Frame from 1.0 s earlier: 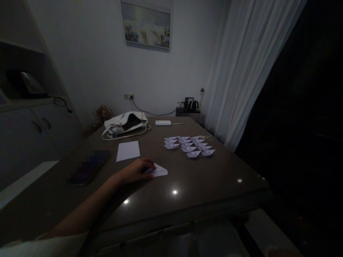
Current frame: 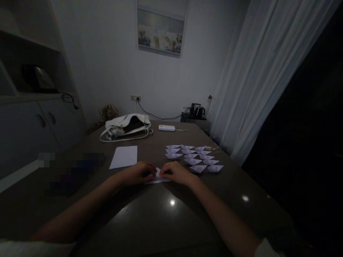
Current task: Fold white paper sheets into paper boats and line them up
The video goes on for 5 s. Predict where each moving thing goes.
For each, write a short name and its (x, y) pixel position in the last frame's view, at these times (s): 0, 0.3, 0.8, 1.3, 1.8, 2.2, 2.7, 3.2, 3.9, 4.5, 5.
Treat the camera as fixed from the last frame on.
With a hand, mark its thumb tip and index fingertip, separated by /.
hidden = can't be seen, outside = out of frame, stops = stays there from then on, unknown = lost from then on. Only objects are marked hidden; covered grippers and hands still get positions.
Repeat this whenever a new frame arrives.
left hand: (155, 178)/(157, 178) (156, 172)/(156, 175) (155, 171)/(153, 173) (154, 168)/(157, 170) (154, 172)/(160, 176) (150, 175)/(147, 181) (146, 174)/(146, 180) (148, 174)/(146, 180) (141, 175)/(146, 180) (143, 175)/(149, 180) (152, 176)/(154, 170)
right hand: (161, 177)/(159, 178) (160, 174)/(159, 174) (161, 172)/(159, 172) (162, 172)/(164, 167) (166, 170)/(165, 167) (166, 170)/(165, 166) (159, 177)/(158, 179) (172, 174)/(171, 176) (173, 170)/(172, 172) (163, 176)/(162, 163) (165, 178)/(162, 166)

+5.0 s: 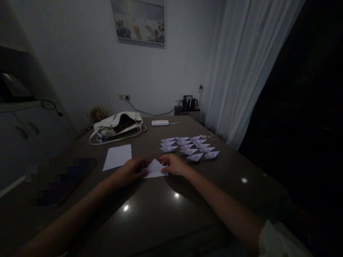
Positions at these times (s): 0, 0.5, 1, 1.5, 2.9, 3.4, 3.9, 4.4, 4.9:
folded white paper: (155, 169) (152, 163) (152, 156) (152, 157) (152, 168) (152, 168) (153, 168) (153, 160) (153, 167)
left hand: (148, 171)/(150, 165) (145, 165)/(143, 168) (146, 159)/(142, 163) (146, 159)/(145, 156) (149, 169)/(149, 167) (148, 169)/(148, 167) (151, 173)/(155, 167) (149, 161)/(150, 163) (153, 163)/(152, 174)
right hand: (162, 172)/(159, 161) (157, 163)/(159, 163) (161, 154)/(165, 159) (161, 154)/(165, 158) (158, 169)/(157, 168) (158, 167)/(157, 167) (158, 166)/(157, 165) (157, 157)/(157, 157) (155, 158)/(156, 162)

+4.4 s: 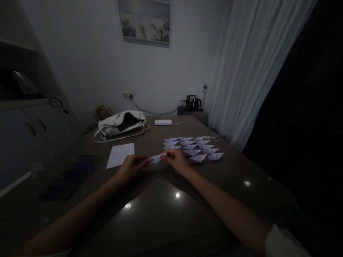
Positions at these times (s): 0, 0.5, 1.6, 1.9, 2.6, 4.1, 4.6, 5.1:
folded white paper: (155, 160) (155, 167) (154, 173) (153, 173) (157, 166) (161, 160) stops
left hand: (152, 160)/(152, 162) (156, 163)/(154, 173) (158, 168)/(150, 178) (158, 167)/(150, 179) (156, 163)/(150, 180) (157, 162)/(156, 173) (154, 159)/(155, 169) (155, 162)/(157, 173)
right hand: (160, 157)/(159, 157) (158, 158)/(159, 161) (156, 160)/(157, 165) (158, 157)/(160, 165) (157, 158)/(160, 163) (167, 145)/(162, 154) stops

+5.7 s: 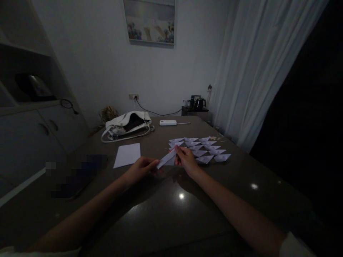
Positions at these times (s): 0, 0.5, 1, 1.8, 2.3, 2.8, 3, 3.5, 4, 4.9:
folded white paper: (169, 159) (168, 161) (168, 162) (165, 166) (162, 173) (161, 174) (164, 169) (160, 167) (163, 167) (167, 163)
left hand: (161, 161)/(161, 172) (162, 165)/(163, 175) (163, 164)/(160, 177) (164, 165)/(160, 178) (164, 168)/(158, 178) (163, 167)/(156, 179) (164, 169)/(156, 180) (162, 169)/(164, 169) (165, 168)/(163, 169) (162, 168)/(164, 158)
right hand: (175, 145)/(170, 153) (173, 146)/(169, 155) (174, 146)/(170, 155) (169, 150)/(165, 160) (162, 161)/(165, 167) (166, 154)/(168, 165) (169, 150)/(168, 161) (159, 165)/(162, 165) (161, 163)/(163, 162) (164, 164)/(164, 156)

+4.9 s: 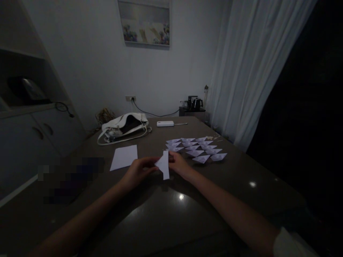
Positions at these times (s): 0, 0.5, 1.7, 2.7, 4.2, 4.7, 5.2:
folded white paper: (163, 164) (164, 167) (158, 158) (158, 165) stops
left hand: (159, 169)/(161, 159) (160, 171)/(161, 163) (159, 164)/(156, 166) (156, 163)/(156, 162) (159, 165)/(159, 165) (151, 153)/(155, 153) (156, 160)/(157, 160)

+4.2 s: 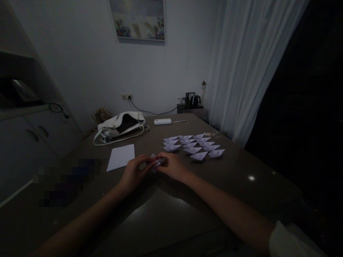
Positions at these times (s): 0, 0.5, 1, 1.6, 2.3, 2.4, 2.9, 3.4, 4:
folded white paper: (155, 163) (155, 162) (154, 162) (154, 166) (155, 167) (156, 168) (159, 169) (158, 166) (154, 168)
left hand: (156, 163)/(156, 163) (147, 152)/(152, 152) (153, 158)/(154, 159) (155, 162)/(153, 157) (154, 162)/(153, 160) (154, 162)/(153, 162) (157, 165)/(158, 164) (157, 162)/(156, 164) (154, 159)/(152, 163)
right hand: (156, 167)/(154, 161) (156, 160)/(157, 155) (157, 156)/(158, 156) (155, 161)/(157, 156) (155, 160)/(159, 158) (155, 160)/(160, 159) (158, 161)/(162, 159) (156, 157)/(159, 158) (156, 159)/(159, 165)

